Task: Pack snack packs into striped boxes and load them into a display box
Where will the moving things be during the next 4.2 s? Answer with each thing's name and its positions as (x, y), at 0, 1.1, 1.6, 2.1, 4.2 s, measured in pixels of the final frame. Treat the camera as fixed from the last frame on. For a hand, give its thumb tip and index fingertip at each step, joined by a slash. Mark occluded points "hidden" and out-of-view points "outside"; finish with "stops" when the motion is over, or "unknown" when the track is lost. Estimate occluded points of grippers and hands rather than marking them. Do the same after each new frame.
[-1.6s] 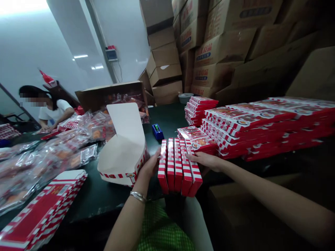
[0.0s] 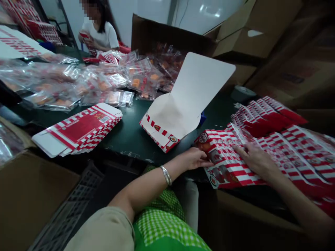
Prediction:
striped display box with white lid: (177, 113) (177, 113) (177, 113) (177, 113) (253, 143)
bundle of red striped snack boxes: (230, 159) (227, 159) (230, 158) (240, 164) (232, 151)
left hand: (209, 159)/(211, 153) (214, 167)/(214, 156) (213, 171)/(211, 156) (225, 175)/(226, 158) (223, 165)/(222, 157)
right hand: (231, 146)/(236, 152) (216, 154)/(225, 137) (219, 155)/(229, 137) (248, 150)/(239, 148) (238, 136)/(230, 135)

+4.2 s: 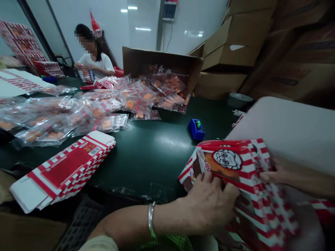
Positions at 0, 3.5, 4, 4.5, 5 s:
striped display box with white lid: (267, 174) (223, 154) (224, 158) (216, 155) (214, 154)
bundle of red striped snack boxes: (243, 187) (226, 160) (226, 166) (223, 164) (214, 165)
left hand: (237, 210)/(233, 195) (217, 134)/(208, 131) (217, 136)/(215, 135) (215, 145)/(215, 141) (232, 147)/(222, 148)
right hand: (246, 166)/(236, 161) (273, 185)/(258, 174) (278, 195)/(252, 176) (264, 199)/(245, 185) (209, 192)/(199, 186)

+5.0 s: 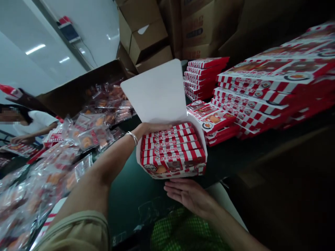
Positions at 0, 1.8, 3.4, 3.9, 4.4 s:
striped display box with white lid: (169, 139) (149, 163) hidden (133, 167) (133, 167)
bundle of red striped snack boxes: (172, 151) (151, 169) hidden (139, 177) (139, 177)
left hand: (174, 126)/(173, 129) (132, 173)/(134, 166) unknown
right hand: (176, 182)/(171, 179) (157, 165)/(162, 150) (149, 224)/(147, 217) (222, 123)/(224, 131) (233, 133)/(227, 131)

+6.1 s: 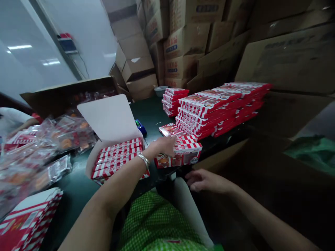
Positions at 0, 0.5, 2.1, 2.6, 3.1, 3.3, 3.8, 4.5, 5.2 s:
striped display box with white lid: (115, 150) (115, 150) (115, 150) (115, 150) (115, 150) (115, 150) (115, 150) (112, 148) (91, 151)
bundle of red striped snack boxes: (178, 150) (176, 149) (198, 146) (191, 139) (196, 137) (194, 145) (180, 150) (183, 169) (158, 156)
single red striped snack box: hidden hidden hidden (192, 138) (196, 137) (195, 145) (183, 150) (185, 168) (160, 156)
left hand: (176, 154)/(177, 139) (164, 156)/(168, 141) (182, 127)/(177, 103) (182, 141)/(185, 126) (188, 143)/(188, 126) (192, 150)/(183, 132) unknown
right hand: (190, 183)/(185, 176) (177, 156)/(169, 134) (202, 141)/(196, 133) (196, 148)/(194, 140) (203, 148)/(200, 137) (205, 149)/(202, 141) (194, 153)/(191, 147) (186, 158)/(181, 153) (161, 146)/(158, 144)

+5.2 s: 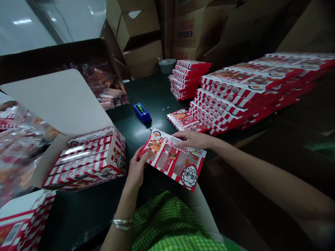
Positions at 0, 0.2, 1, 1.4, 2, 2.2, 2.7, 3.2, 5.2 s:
single red striped snack box: (173, 158) (177, 157) (167, 151) (167, 155) (149, 145) (148, 135) (145, 145) (154, 148) hidden
left hand: (149, 151)/(146, 146) (151, 152)/(148, 146) (152, 162)/(148, 149) (145, 162)/(143, 151) (149, 168)/(141, 150) (147, 160)/(139, 145) (120, 138)/(131, 130) (139, 134)/(150, 130) unknown
right hand: (176, 147)/(171, 143) (176, 143)/(171, 139) (166, 135)/(165, 125) (173, 133)/(174, 128) unknown

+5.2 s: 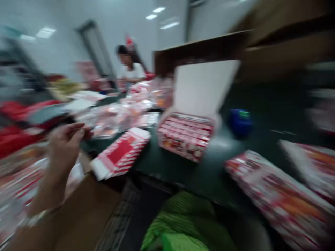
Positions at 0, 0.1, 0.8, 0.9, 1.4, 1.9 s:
bundle of red striped snack boxes: (277, 199) (277, 199) (285, 203) (291, 207) (299, 198) (316, 213)
left hand: (94, 136)/(96, 131) (164, 150)/(168, 146) (261, 178)/(248, 153) (267, 181)/(255, 153) (263, 173)/(256, 164) (254, 211)/(252, 187)

